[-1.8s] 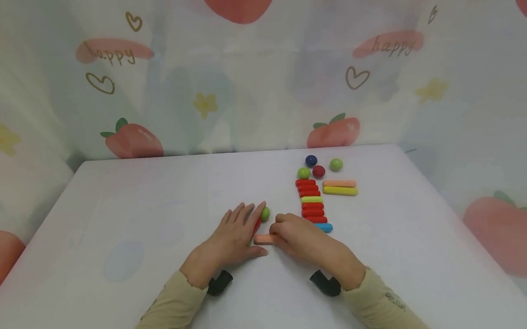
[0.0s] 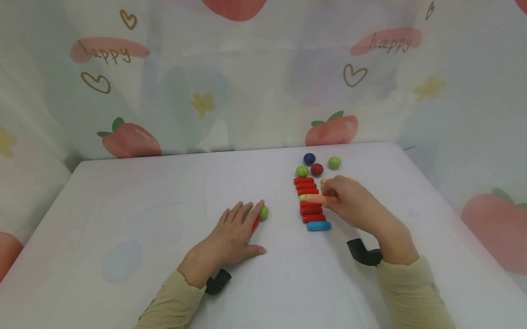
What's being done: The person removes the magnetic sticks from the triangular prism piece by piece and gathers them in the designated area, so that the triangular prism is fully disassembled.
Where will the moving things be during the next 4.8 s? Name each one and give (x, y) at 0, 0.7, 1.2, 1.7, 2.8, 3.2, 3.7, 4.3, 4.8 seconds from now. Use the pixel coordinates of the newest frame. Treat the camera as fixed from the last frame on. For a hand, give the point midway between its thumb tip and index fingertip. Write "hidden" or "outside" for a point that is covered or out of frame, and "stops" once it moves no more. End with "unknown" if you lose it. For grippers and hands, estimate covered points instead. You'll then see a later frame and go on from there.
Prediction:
long peach magnetic stick: (321, 198) (337, 196) stops
green magnetic ball: (263, 213) (263, 213) (263, 213) (263, 213) (259, 211) (270, 222) (280, 222) (282, 226) (281, 232)
short red magnetic stick: (255, 225) (255, 225) (255, 225) (255, 225) (251, 224) (254, 227) (263, 225) (265, 228) (265, 233)
right hand: (331, 202) (344, 198) (347, 198) (350, 195) (347, 187) (328, 190) (291, 218) (285, 232) (284, 237)

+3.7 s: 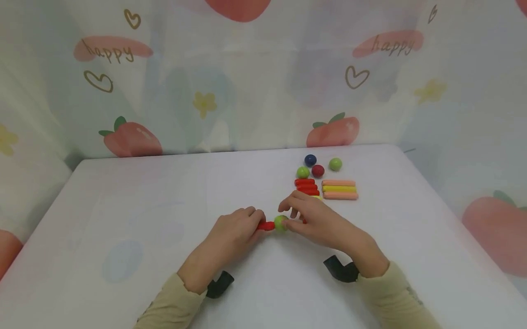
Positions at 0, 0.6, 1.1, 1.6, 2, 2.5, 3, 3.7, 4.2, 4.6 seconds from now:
green magnetic ball: (281, 223) (283, 227) (282, 233) (284, 234) (295, 225) (311, 213) (311, 204) (304, 172) (298, 163) (292, 161)
right hand: (292, 219) (286, 233) (285, 237) (288, 238) (299, 230) (312, 218) (312, 209) (309, 178) (303, 166) (296, 164)

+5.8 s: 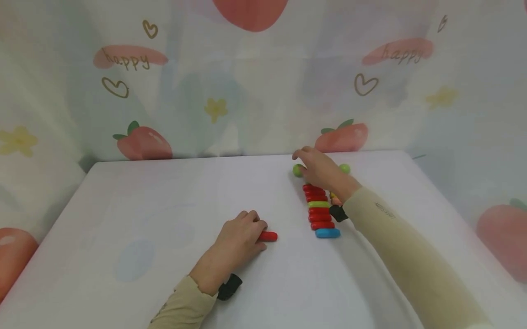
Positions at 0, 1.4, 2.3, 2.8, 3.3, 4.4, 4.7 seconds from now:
short red magnetic stick: (267, 237) (267, 237) (266, 237) (269, 237) (273, 235) (280, 230) (287, 231)
right hand: (304, 166) (298, 206) (278, 235) (276, 239) (278, 236) (284, 233) (293, 234)

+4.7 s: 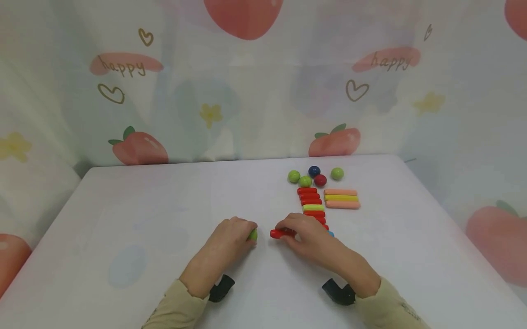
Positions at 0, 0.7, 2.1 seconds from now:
short red magnetic stick: (282, 233) (322, 243) (324, 245)
green magnetic ball: (252, 235) (251, 233) (281, 179)
left hand: (262, 244) (264, 235) (292, 181)
right hand: (288, 237) (324, 246) (327, 248)

